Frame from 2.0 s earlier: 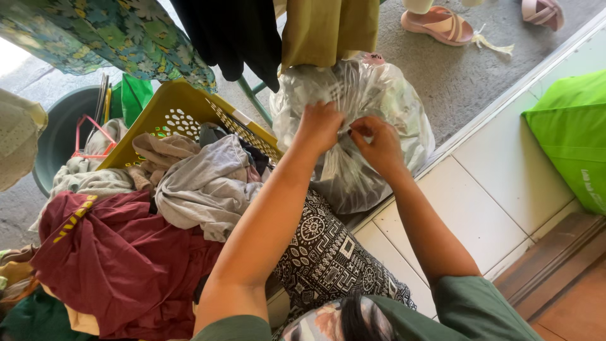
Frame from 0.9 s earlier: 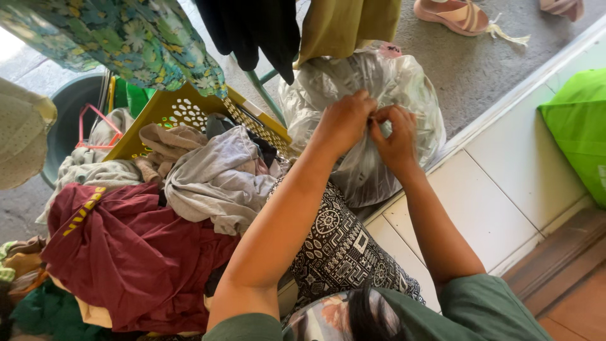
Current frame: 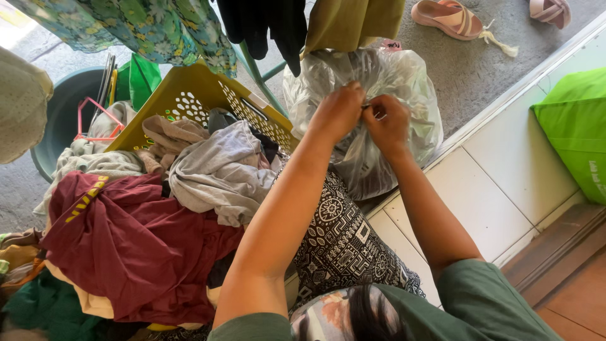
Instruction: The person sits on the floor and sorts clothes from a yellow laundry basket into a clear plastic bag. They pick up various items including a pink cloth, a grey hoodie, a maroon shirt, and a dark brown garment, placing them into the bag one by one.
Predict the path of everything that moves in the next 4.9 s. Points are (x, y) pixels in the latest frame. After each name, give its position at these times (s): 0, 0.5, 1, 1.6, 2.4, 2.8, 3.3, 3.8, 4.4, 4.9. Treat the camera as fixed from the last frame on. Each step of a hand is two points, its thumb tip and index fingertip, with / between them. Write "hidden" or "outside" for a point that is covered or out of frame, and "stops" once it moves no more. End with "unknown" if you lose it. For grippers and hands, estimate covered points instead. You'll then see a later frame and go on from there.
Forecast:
clear plastic bag: (365, 117) (364, 117) (361, 114) (363, 117) (370, 120) (371, 118) (368, 110) (381, 117) (359, 129) (368, 121)
left hand: (356, 108)/(358, 102) (363, 116)/(368, 94) (345, 90)/(344, 91) (360, 122)/(361, 115) (329, 107)/(336, 60) (352, 101)/(345, 87) (327, 113)/(296, 60) (346, 128)/(335, 83) (342, 165)/(340, 147) (334, 162)/(339, 143)
right hand: (369, 106)/(370, 104) (382, 100)/(382, 101) (400, 103)/(398, 107) (355, 137)/(364, 117) (428, 191)/(440, 197) (384, 145)/(374, 139) (448, 53)/(455, 36) (399, 111)/(411, 72) (379, 221)/(373, 217) (371, 121)/(376, 86)

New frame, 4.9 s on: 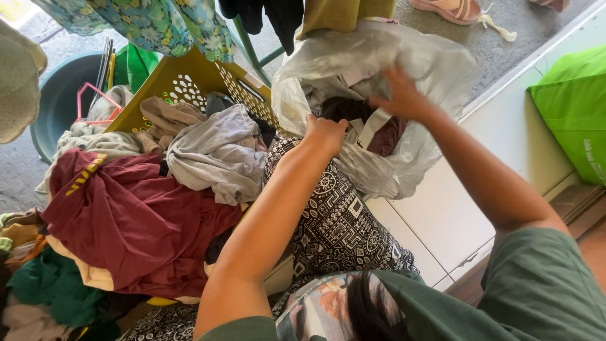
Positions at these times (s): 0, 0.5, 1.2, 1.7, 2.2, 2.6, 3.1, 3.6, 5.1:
clear plastic bag: (367, 106) (378, 91) (379, 99) (376, 101) (375, 102) (375, 104) (375, 105) (379, 99) (378, 98)
white sock with black stripes: (354, 76) (354, 76) (349, 68) (397, 46) (399, 79) (373, 117) (378, 118) stops
left hand: (334, 146)/(339, 128) (348, 153)/(334, 127) (346, 141)/(333, 128) (346, 145)/(329, 138) (346, 146)/(329, 141) (345, 149)/(328, 142) (346, 149)/(328, 143) (360, 150)/(345, 136) (335, 171)/(333, 134)

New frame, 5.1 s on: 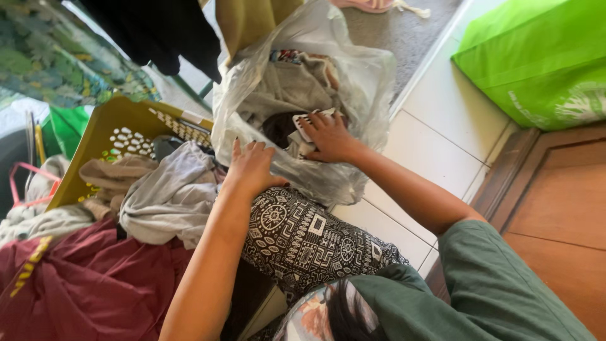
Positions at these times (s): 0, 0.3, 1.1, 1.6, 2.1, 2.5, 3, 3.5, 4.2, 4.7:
clear plastic bag: (303, 102) (302, 109) (298, 113) (305, 109) (303, 114) (297, 126) (293, 128) (290, 132) (292, 128) (293, 124)
black garment: (280, 127) (280, 127) (271, 133) (312, 106) (337, 91) (320, 127) (317, 117) (316, 114) (310, 105) (323, 114)
maroon underwear with white waistband: (329, 128) (329, 128) (329, 128) (324, 139) (343, 131) (312, 194) stops
left hand: (285, 184)/(273, 149) (284, 186)/(272, 149) (283, 187)/(271, 144) (261, 171)/(260, 169) (265, 186)/(268, 183) (281, 190)/(268, 190) stops
right hand: (305, 157)/(300, 116) (302, 165)/(276, 124) (295, 161)/(275, 136) (324, 122)/(327, 100) (353, 100)/(357, 87) (345, 112)/(345, 101) (349, 82)/(352, 74) (363, 60)/(369, 32) (303, 140)/(295, 118) (335, 108)/(324, 87)

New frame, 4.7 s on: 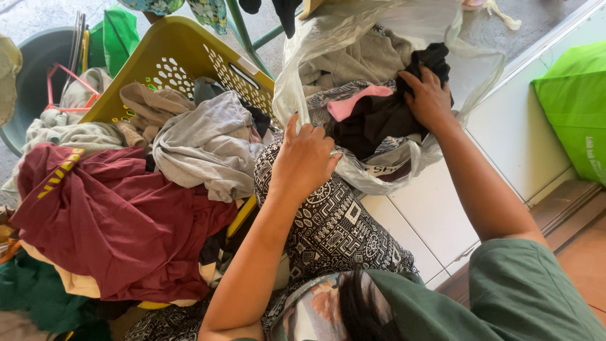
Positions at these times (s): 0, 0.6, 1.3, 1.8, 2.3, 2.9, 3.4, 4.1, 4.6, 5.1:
pink sock: (354, 100) (331, 117) (358, 140) (391, 99) (382, 111) (405, 118) (431, 131) (445, 127) (480, 126) (484, 127)
black garment: (409, 95) (435, 78) stops
black and white patterned cloth: (336, 96) (336, 96) (356, 104) (347, 107) stops
left hand: (339, 156)/(325, 152) (338, 154)/(324, 149) (341, 155)/(327, 149) (341, 154)/(327, 147) (342, 153)/(326, 146) (372, 128)/(358, 94) (365, 114)/(356, 107) (371, 91)/(366, 94) stops
right hand: (405, 96)/(402, 72) (354, 111)/(349, 101) (368, 149)/(368, 131) (404, 106)/(399, 102) (396, 113)/(392, 99) (393, 109)/(386, 102) (431, 103)/(423, 80) (439, 108)/(438, 94) (465, 98)/(460, 95) (468, 94)/(461, 96)

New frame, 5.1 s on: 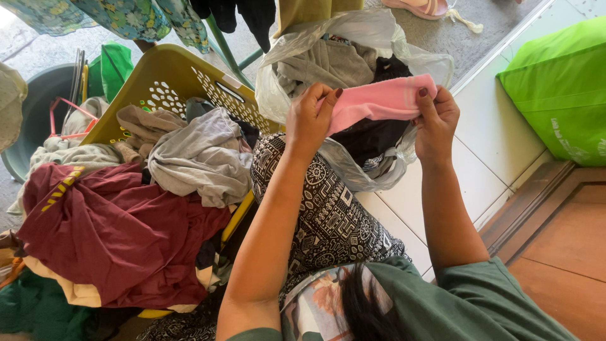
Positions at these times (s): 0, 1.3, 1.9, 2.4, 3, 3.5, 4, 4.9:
clear plastic bag: (350, 99) (350, 99) (350, 99) (350, 99) (346, 100) (343, 98) (337, 95) (337, 98)
pink sock: (379, 101) (375, 99) (374, 99) (340, 116) (350, 92) (350, 95) (300, 121) (304, 142)
left hand: (338, 91)/(331, 98) (338, 91)/(330, 98) (338, 92)/(331, 98) (335, 100)/(327, 94) (280, 117)/(231, 97) (259, 100)/(253, 112) (234, 97)/(240, 110) (240, 97)/(239, 114)
right hand: (425, 90)/(420, 92) (415, 97)/(415, 91) (409, 98)/(417, 87) (355, 131)/(353, 124) (360, 87)/(368, 92) (360, 87)/(364, 96) (314, 129)/(315, 120) (295, 130)/(288, 82)

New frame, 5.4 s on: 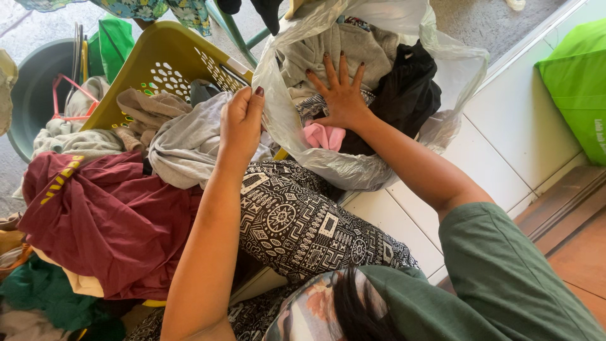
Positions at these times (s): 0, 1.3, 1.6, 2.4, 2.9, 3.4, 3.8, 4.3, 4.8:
left hand: (262, 91)/(261, 110) (265, 94)/(258, 114) (265, 95)/(257, 113) (270, 97)/(259, 116) stops
right hand: (314, 124)/(310, 72) (312, 124)/(308, 72) (311, 124)/(307, 72) (353, 163)/(371, 114) (357, 169)/(363, 117) (355, 167)/(361, 116) (354, 164)/(359, 114) (346, 159)/(353, 106) (348, 161)/(350, 108)

